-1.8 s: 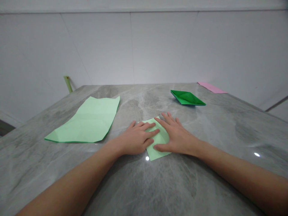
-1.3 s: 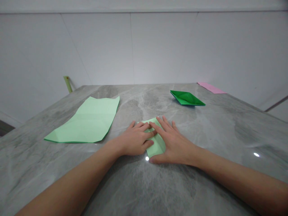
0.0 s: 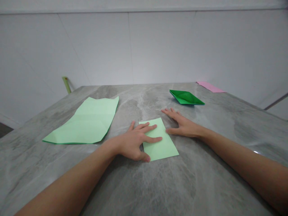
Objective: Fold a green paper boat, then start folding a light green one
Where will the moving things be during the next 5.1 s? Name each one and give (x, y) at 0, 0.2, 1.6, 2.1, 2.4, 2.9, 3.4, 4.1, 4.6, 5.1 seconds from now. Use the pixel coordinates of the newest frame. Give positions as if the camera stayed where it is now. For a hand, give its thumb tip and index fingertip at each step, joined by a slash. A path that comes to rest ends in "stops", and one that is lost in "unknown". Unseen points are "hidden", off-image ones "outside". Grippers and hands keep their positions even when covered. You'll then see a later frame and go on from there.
small folded light green paper: (158, 139) (158, 138) (158, 139) (158, 139) (158, 138) (157, 137) (156, 136) (159, 134) (164, 130) (164, 129)
right hand: (165, 130)/(162, 111) (165, 136)/(160, 113) (167, 137)/(159, 115) (166, 137)/(159, 115) (166, 137)/(159, 115) (179, 160)/(158, 126) (173, 149)/(159, 138) (169, 148)/(163, 149) unknown

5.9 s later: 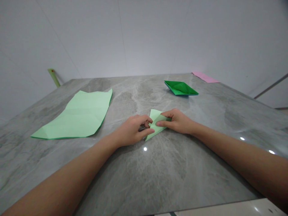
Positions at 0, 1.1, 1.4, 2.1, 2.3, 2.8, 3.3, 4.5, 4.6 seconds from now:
small folded light green paper: (157, 122) (157, 126) (157, 128) stops
left hand: (153, 131)/(152, 126) (157, 153)/(154, 114) (155, 140)/(153, 116) (155, 152)/(153, 115) (157, 154)/(152, 115) (156, 154)/(151, 114) (157, 144)/(151, 115) (156, 146)/(153, 118) (157, 148)/(153, 116)
right hand: (155, 125)/(161, 128) (154, 129)/(160, 129) (154, 129)/(160, 130) (152, 127)/(153, 128) (151, 127)/(155, 127) (151, 127)/(155, 127) stops

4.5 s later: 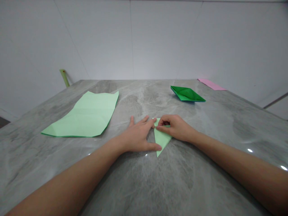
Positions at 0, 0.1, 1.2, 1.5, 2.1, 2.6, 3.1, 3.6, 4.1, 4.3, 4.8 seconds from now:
left hand: (163, 151)/(159, 122) (163, 154)/(159, 120) (162, 160)/(159, 125) (162, 160)/(159, 123) (161, 160)/(158, 120) (162, 149)/(165, 131) unknown
right hand: (158, 128)/(160, 130) (158, 127)/(160, 130) (161, 148)/(149, 116) (165, 144)/(153, 115) (169, 136)/(159, 111) (169, 135)/(160, 111) (175, 128)/(167, 107) (172, 122)/(168, 104) (154, 129)/(159, 104) (155, 127)/(159, 104) (156, 130)/(159, 117)

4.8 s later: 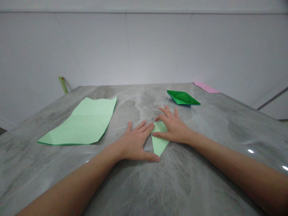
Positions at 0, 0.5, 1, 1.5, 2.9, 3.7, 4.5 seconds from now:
left hand: (161, 162)/(155, 124) (161, 163)/(155, 123) (161, 163)/(155, 124) (162, 162)/(156, 125) (161, 162)/(164, 136) (160, 163)/(170, 140) (153, 150)/(167, 140)
right hand: (153, 135)/(156, 121) (161, 130)/(165, 131) (162, 128)/(164, 130) (163, 128)/(164, 131) (174, 130)/(168, 110) (172, 138)/(168, 111) (165, 148)/(161, 115)

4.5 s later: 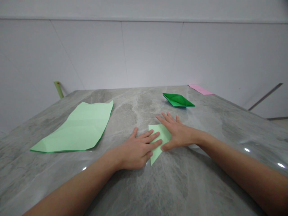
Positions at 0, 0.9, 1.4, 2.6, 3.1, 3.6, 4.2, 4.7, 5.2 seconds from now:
small folded light green paper: (159, 139) (159, 139) (159, 139) (152, 130) (152, 131) (155, 130) (143, 105) (164, 147) (157, 133)
left hand: (150, 154)/(164, 143) (150, 155)/(164, 144) (151, 165)/(165, 143) (141, 138)/(143, 131) (144, 137)/(144, 131) (142, 133)/(143, 131) (129, 115)/(131, 116) (142, 148)/(156, 147) (154, 149)/(153, 132)
right hand: (162, 151)/(157, 118) (153, 165)/(147, 123) (162, 152)/(157, 118) (161, 138)/(158, 133) (161, 142)/(155, 133) (160, 123)/(157, 127) (158, 134)/(157, 138) (164, 121)/(163, 113) (149, 132)/(148, 121)

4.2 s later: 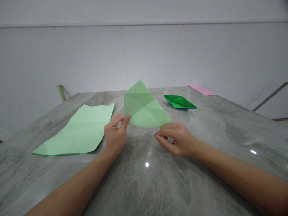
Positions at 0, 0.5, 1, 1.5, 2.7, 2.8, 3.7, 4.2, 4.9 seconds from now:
small folded light green paper: (144, 108) (165, 150) (158, 135) (160, 135) (162, 135) (163, 135) (154, 152) (150, 151) (152, 158)
left hand: (129, 118)/(132, 119) (143, 152)/(157, 150) (155, 152)/(154, 134) (151, 133)/(150, 122) (155, 135)/(148, 122) (154, 135)/(148, 122) (142, 143)/(154, 143) (152, 149)/(155, 136) (151, 147)/(157, 140)
right hand: (158, 137)/(158, 142) (165, 123)/(164, 115) (150, 135)/(149, 123) (153, 130)/(149, 119) (146, 114)/(152, 105) (146, 113)/(152, 104) (161, 149)/(157, 149) (165, 136)/(162, 135) (166, 132)/(166, 117)

